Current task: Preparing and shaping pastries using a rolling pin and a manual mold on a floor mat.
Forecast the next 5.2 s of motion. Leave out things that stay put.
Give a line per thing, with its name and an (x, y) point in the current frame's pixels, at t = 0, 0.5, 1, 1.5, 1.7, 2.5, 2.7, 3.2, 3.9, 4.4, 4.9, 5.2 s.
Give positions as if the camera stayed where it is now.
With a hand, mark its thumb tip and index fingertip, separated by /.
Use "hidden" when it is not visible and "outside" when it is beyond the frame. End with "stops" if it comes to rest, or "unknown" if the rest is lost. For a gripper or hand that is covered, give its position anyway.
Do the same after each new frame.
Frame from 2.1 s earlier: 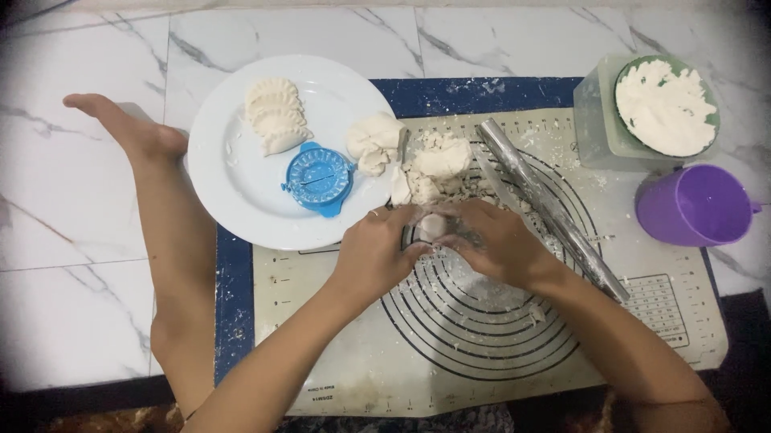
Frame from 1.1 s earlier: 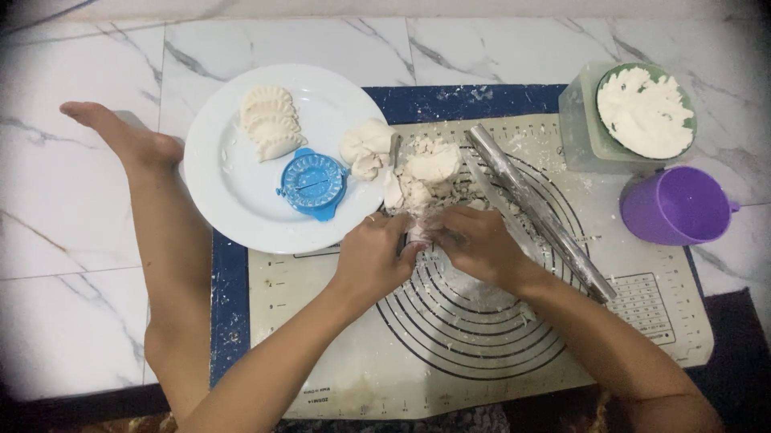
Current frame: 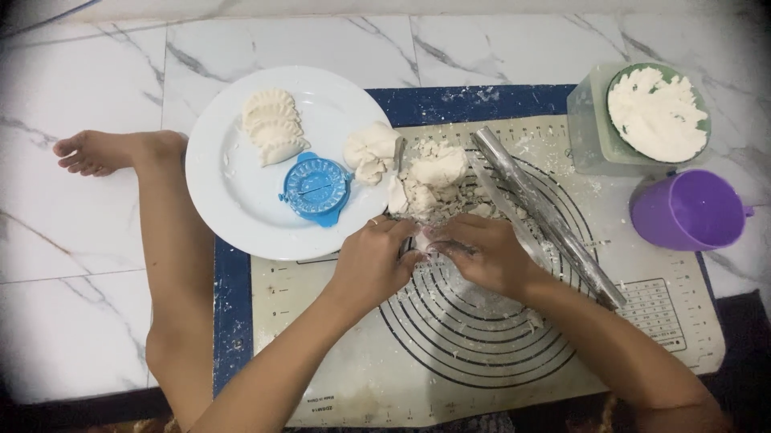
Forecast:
left hand: (56, 124)/(70, 152) (58, 124)/(77, 157) (57, 128)/(78, 156) (59, 126)/(77, 154) (71, 116)/(77, 148) (419, 273)/(423, 221) (416, 263)/(420, 220) (413, 258)/(421, 219) (406, 263)/(407, 223) (409, 267)/(405, 227) (413, 266)/(415, 220) (421, 265)/(417, 219)
right hand: (439, 252)/(427, 231) (436, 248)/(427, 236) (439, 247)/(436, 226) (438, 245)/(432, 238) (439, 245)/(431, 241) (441, 256)/(435, 227) (436, 260)/(431, 230) (431, 259)/(423, 238) (427, 255)/(422, 245) (438, 260)/(421, 240) (437, 268)/(427, 241) (438, 255)/(429, 234)

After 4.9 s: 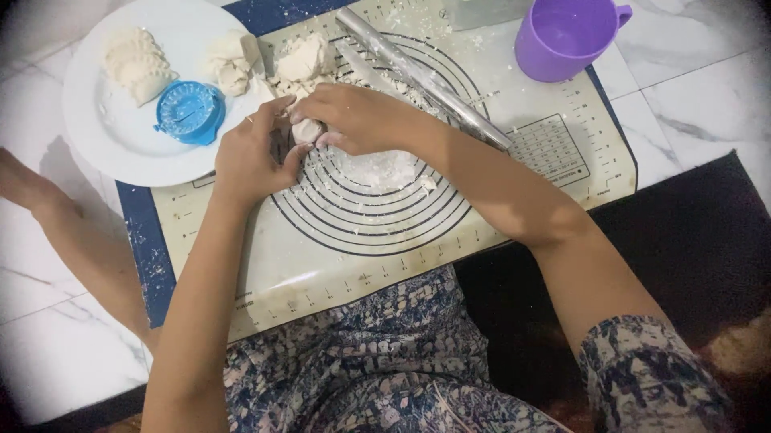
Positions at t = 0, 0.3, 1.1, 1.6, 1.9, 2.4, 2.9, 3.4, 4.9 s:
small piece of white dough: (307, 131) (306, 126) (303, 126) (298, 105) (285, 99) (271, 102) (267, 109) (282, 108) (282, 104)
left hand: (305, 150)/(288, 102) (310, 146)/(287, 99) (307, 152)/(283, 103) (300, 126)/(282, 88) (296, 120)/(273, 80) (278, 130)/(260, 78) (267, 128)/(252, 84) (270, 129)/(257, 88) (276, 114)/(275, 107)
right hand: (321, 142)/(301, 117) (324, 134)/(303, 111) (313, 133)/(296, 107) (304, 106)/(301, 101) (289, 98)/(288, 99) (276, 106)/(276, 102) (286, 117)/(260, 90) (289, 121)/(285, 97) (291, 106)/(290, 102)

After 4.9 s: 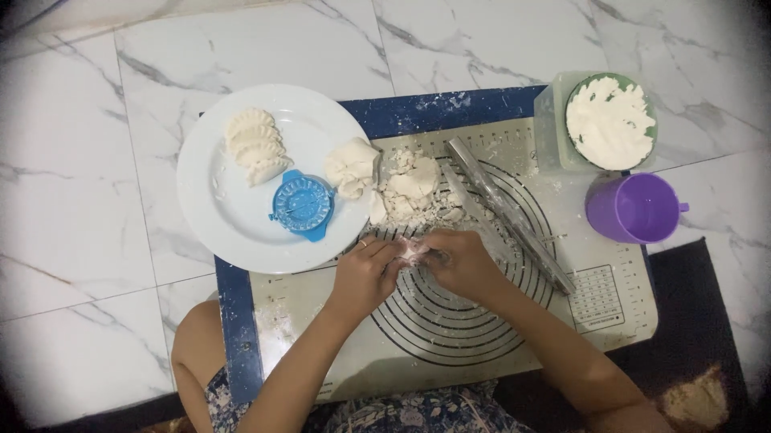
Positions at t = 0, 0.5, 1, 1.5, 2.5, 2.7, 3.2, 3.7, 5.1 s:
small piece of white dough: (411, 250) (413, 255) (411, 261) (407, 255) (411, 267) (404, 265) (405, 263) (412, 265) (407, 260)
left hand: (404, 258)/(403, 250) (401, 257)/(401, 244) (406, 268)/(401, 248) (400, 265)/(399, 250) (402, 277)/(401, 250) (398, 276)/(399, 253) (404, 274)/(398, 255) (411, 272)/(406, 248) (408, 268)/(397, 245)
right hand: (419, 254)/(421, 254) (416, 259)/(417, 249) (412, 265)/(417, 253) (407, 256)/(413, 256) (413, 272)/(414, 254) (407, 269)/(413, 257) (414, 262)/(415, 262) (417, 273)/(416, 251) (413, 259)/(409, 251)

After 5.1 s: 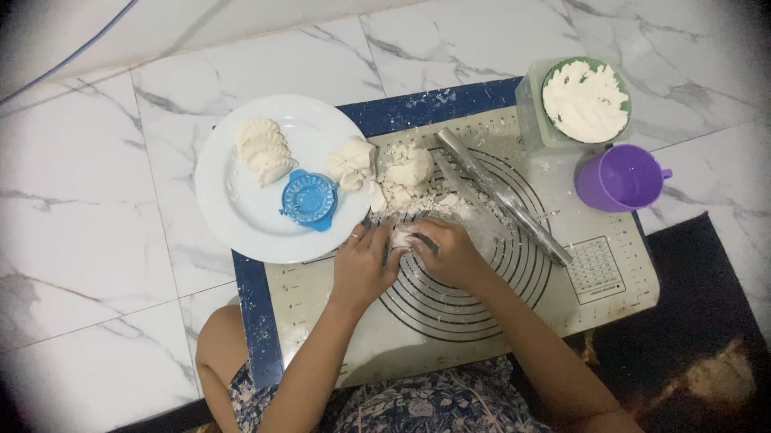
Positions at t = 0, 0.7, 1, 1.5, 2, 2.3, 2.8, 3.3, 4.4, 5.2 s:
metal rolling pin: (505, 196) (505, 196) (505, 196) (505, 196) (505, 196) (505, 196) (505, 196) (505, 196) (459, 225) (417, 242)
left hand: (404, 247)/(392, 226) (406, 256)/(402, 234) (403, 253)/(399, 236) (407, 245)/(402, 229) (411, 252)/(398, 227) (320, 252)/(333, 211) (300, 238)/(299, 217) (386, 235)/(369, 221) (400, 248)/(387, 223) (400, 205)/(357, 162)
right hand: (407, 236)/(403, 230) (413, 247)/(410, 228) (411, 243)/(414, 234) (417, 239)/(418, 232) (423, 237)/(419, 208) (363, 214)/(382, 160) (345, 206)/(378, 155) (401, 192)/(432, 150) (472, 238)/(481, 225) (433, 220)/(443, 170)

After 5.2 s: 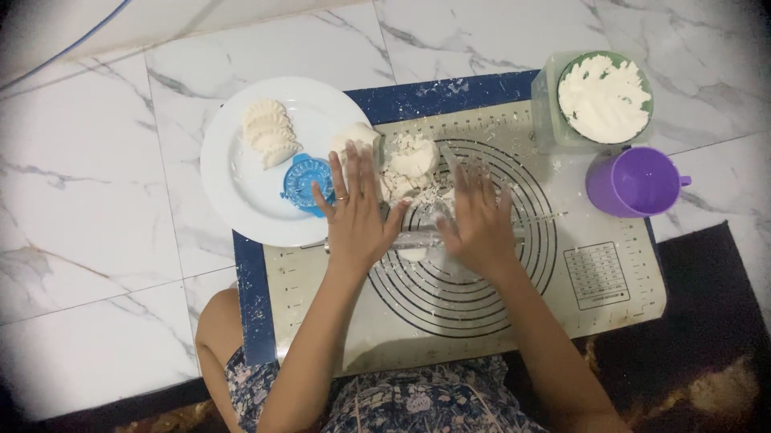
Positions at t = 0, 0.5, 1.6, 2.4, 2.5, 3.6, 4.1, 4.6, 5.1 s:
metal rolling pin: (424, 239) (426, 248) (419, 232) (421, 241) (421, 248) (420, 232) (425, 249) (420, 230) (424, 256)
left hand: (408, 200)/(367, 154) (408, 227)/(359, 185) (396, 212)/(342, 177) (400, 225)/(348, 187) (402, 238)/(351, 198) (402, 212)/(346, 172) (409, 242)/(359, 199) (403, 211)/(351, 170) (415, 255)/(362, 210)
right hand: (442, 217)/(455, 166) (436, 233)/(453, 187) (422, 209)/(443, 156) (425, 218)/(448, 165) (427, 231)/(452, 182) (426, 200)/(448, 153) (436, 235)/(458, 184) (426, 197)/(444, 151) (436, 241)/(457, 193)

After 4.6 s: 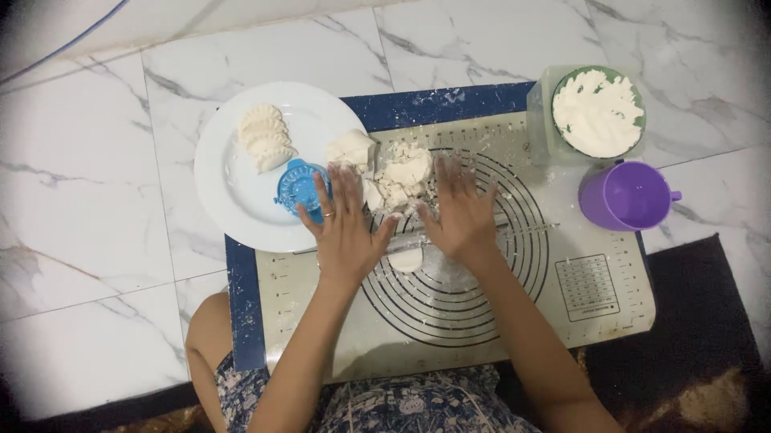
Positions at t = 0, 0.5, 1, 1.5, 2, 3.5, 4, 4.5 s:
metal rolling pin: (414, 237) (418, 263) (415, 242) (418, 264) (415, 245) (418, 250) (416, 257) (415, 246)
left hand: (397, 217)/(347, 176) (409, 261)/(357, 216) (401, 224)/(344, 178) (410, 262)/(356, 213) (400, 232)/(346, 186) (407, 235)/(352, 193) (407, 248)/(353, 206) (404, 232)/(347, 187)
right hand: (420, 204)/(440, 158) (431, 248)/(452, 201) (421, 211)/(442, 163) (431, 249)/(452, 203) (421, 217)/(441, 168) (425, 223)/(446, 176) (425, 238)/(449, 190) (422, 218)/(444, 170)

